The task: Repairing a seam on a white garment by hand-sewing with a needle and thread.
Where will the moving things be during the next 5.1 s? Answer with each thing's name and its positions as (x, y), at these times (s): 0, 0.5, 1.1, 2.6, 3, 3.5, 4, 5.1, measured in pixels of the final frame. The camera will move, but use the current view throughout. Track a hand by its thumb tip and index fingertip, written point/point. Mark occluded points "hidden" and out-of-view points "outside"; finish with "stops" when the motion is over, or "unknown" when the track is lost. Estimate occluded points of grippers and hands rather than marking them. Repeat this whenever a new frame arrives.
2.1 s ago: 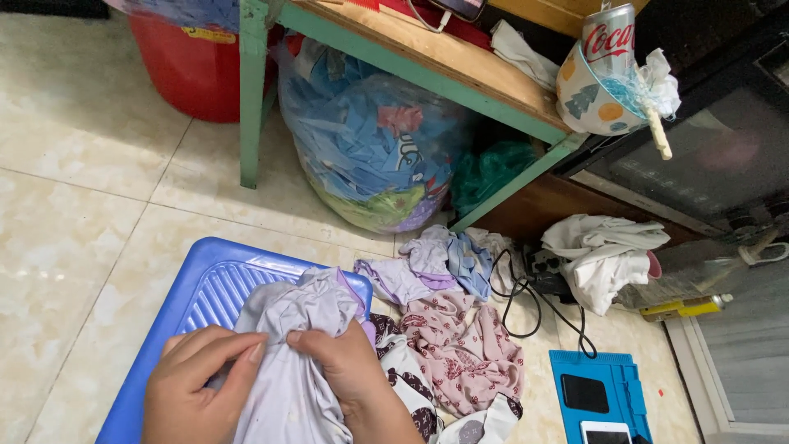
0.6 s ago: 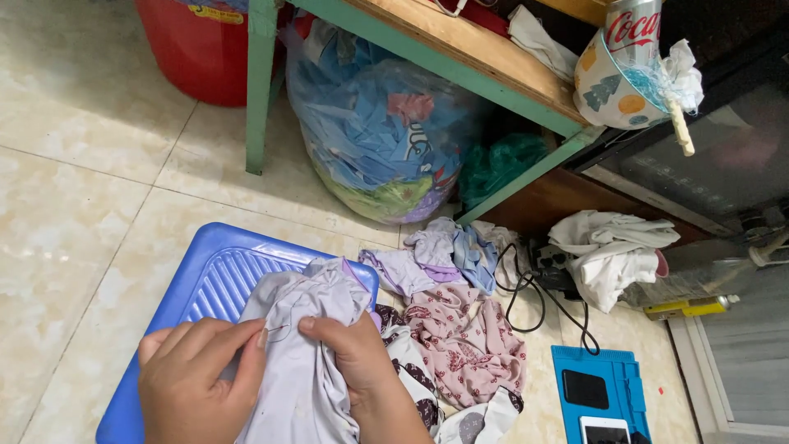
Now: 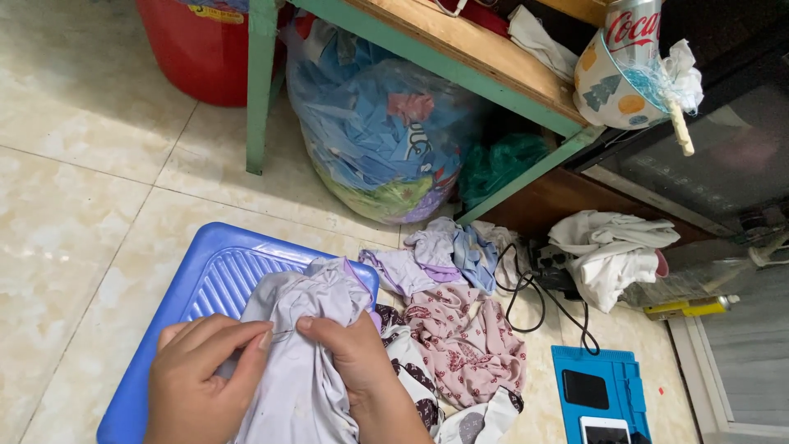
needle-like metal sewing tool: (277, 332) (277, 330) (273, 327) (278, 325) (282, 328) (279, 327) (248, 316) (274, 346)
left hand: (263, 333)/(270, 334) (261, 329)/(268, 332) (256, 326)/(264, 331) (264, 331)/(270, 327) (271, 333)/(275, 327) (268, 333)/(273, 325) (237, 321)/(244, 314) (255, 344)/(264, 343)
right hand: (297, 323)/(300, 290) (297, 323)/(300, 292) (300, 322)/(300, 290) (294, 327)/(292, 297) (292, 335)/(290, 299) (291, 340)/(280, 296) (297, 336)/(296, 293) (297, 338)/(294, 300)

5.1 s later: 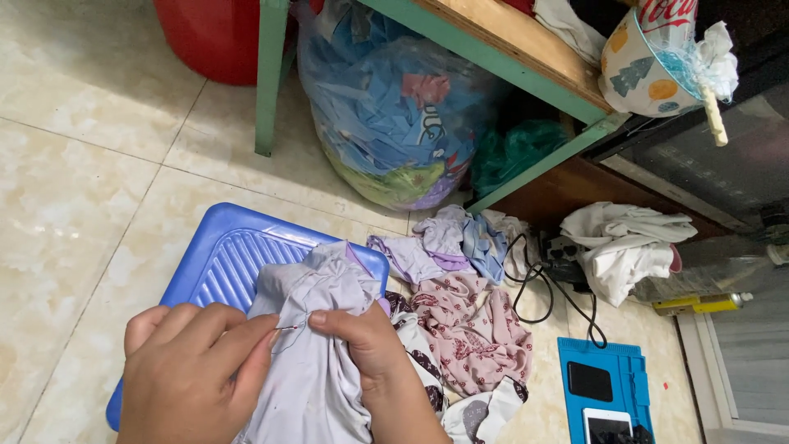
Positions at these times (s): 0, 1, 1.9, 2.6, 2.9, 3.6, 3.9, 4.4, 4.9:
left hand: (266, 326)/(274, 325) (266, 320)/(276, 322) (265, 324)/(274, 318) (259, 323)/(268, 323) (255, 321)/(270, 320) (272, 327)/(280, 323) (262, 319)/(270, 318) (265, 321)/(274, 317) (270, 342)/(275, 342)

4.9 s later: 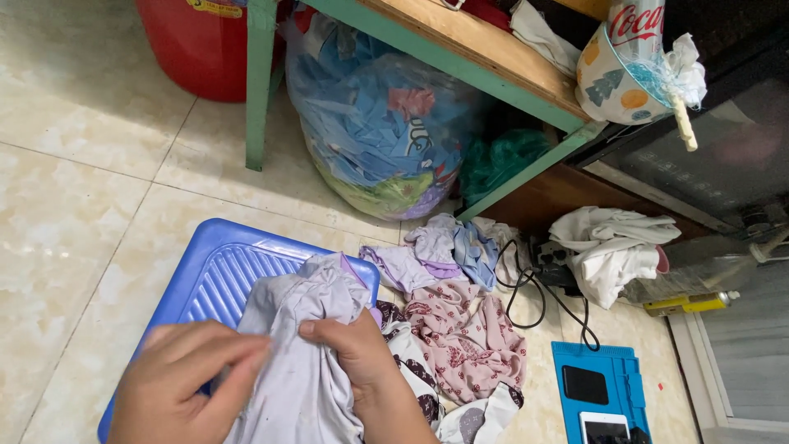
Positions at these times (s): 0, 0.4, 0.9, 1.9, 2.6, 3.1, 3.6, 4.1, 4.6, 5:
needle-like metal sewing tool: (272, 343) (275, 332) (275, 331) (284, 342) (272, 334) (275, 336) (294, 382) (277, 333) (282, 339) (269, 329)
left hand: (261, 357)/(266, 356) (255, 334)/(265, 331) (254, 333)/(263, 330) (274, 360)/(281, 353) (253, 334)/(261, 332) (253, 338)/(263, 334) (282, 383)/(286, 376) (255, 334)/(263, 334) (267, 346)/(276, 342) (249, 331)/(258, 332)

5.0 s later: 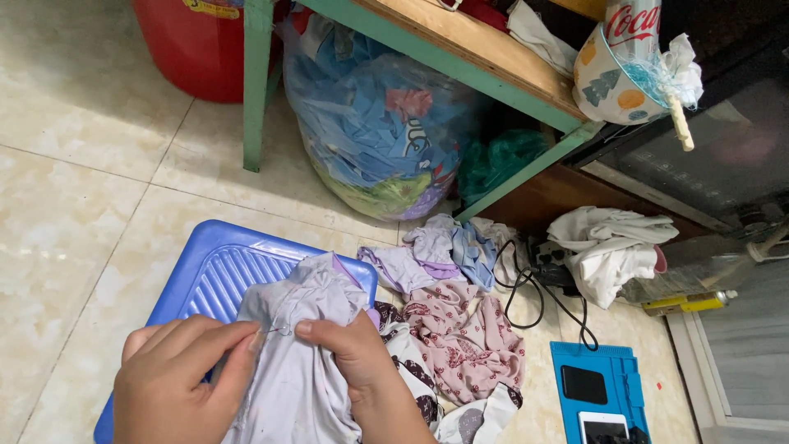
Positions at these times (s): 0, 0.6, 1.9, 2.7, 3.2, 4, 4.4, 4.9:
needle-like metal sewing tool: (265, 331) (272, 335) (269, 336) (273, 336) (271, 335) (271, 336) (271, 336) (278, 359)
left hand: (246, 332)/(255, 333) (252, 335)/(262, 335) (249, 334)/(255, 335) (253, 339)/(262, 336) (252, 336)/(259, 336) (250, 340)/(261, 337) (252, 340)/(261, 337) (266, 375)/(271, 370)

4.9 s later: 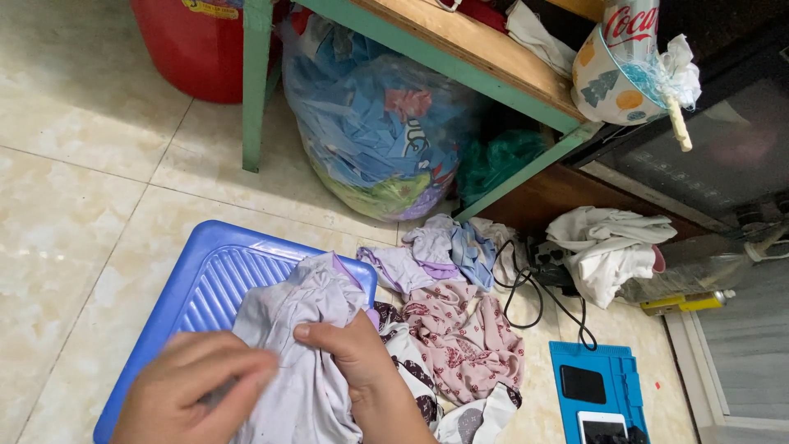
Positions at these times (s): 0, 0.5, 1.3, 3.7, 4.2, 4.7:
pale lavender-white garment: (297, 343) (298, 344) (298, 343) hidden hidden (323, 283)
needle-like metal sewing tool: (279, 359) (274, 333) (274, 330) hidden hidden (253, 207)
left hand: (267, 374)/(272, 370) (255, 337)/(264, 334) (254, 333)/(261, 334) outside (441, 28)/(429, 26) (263, 215)/(267, 221)

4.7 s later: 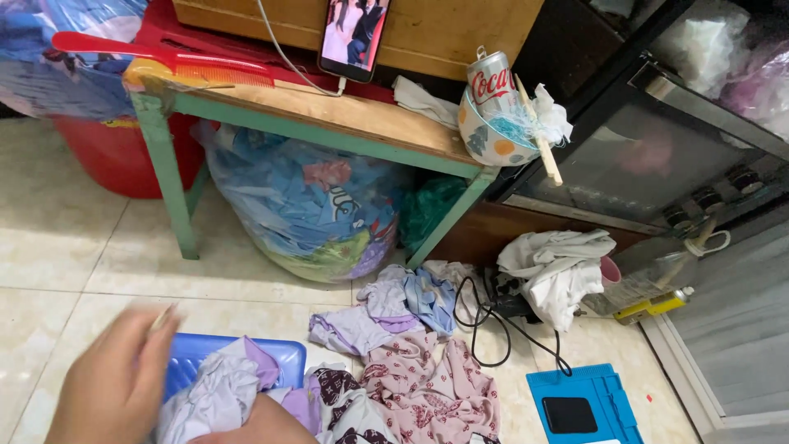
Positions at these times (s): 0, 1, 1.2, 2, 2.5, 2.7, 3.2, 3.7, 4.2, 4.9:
pale lavender-white garment: (222, 390) (216, 411) (215, 414) (216, 413) (221, 428) (218, 442) outside outside outside (216, 439)
needle-like metal sewing tool: (162, 319) (135, 443) outside outside (144, 431) (179, 432) outside outside outside outside
left hand: (171, 326)/(180, 329) (159, 425)/(168, 430) (160, 430)/(171, 432) (158, 433)/(172, 430) (167, 431)/(165, 413) outside/(177, 421) outside outside outside outside
right hand: (183, 442)/(172, 377) outside/(185, 403) outside/(185, 404) outside/(188, 408) (203, 439)/(202, 402) (207, 439)/(203, 402) (208, 443)/(207, 405) (203, 441)/(207, 393) (208, 437)/(213, 399) (200, 441)/(202, 401)

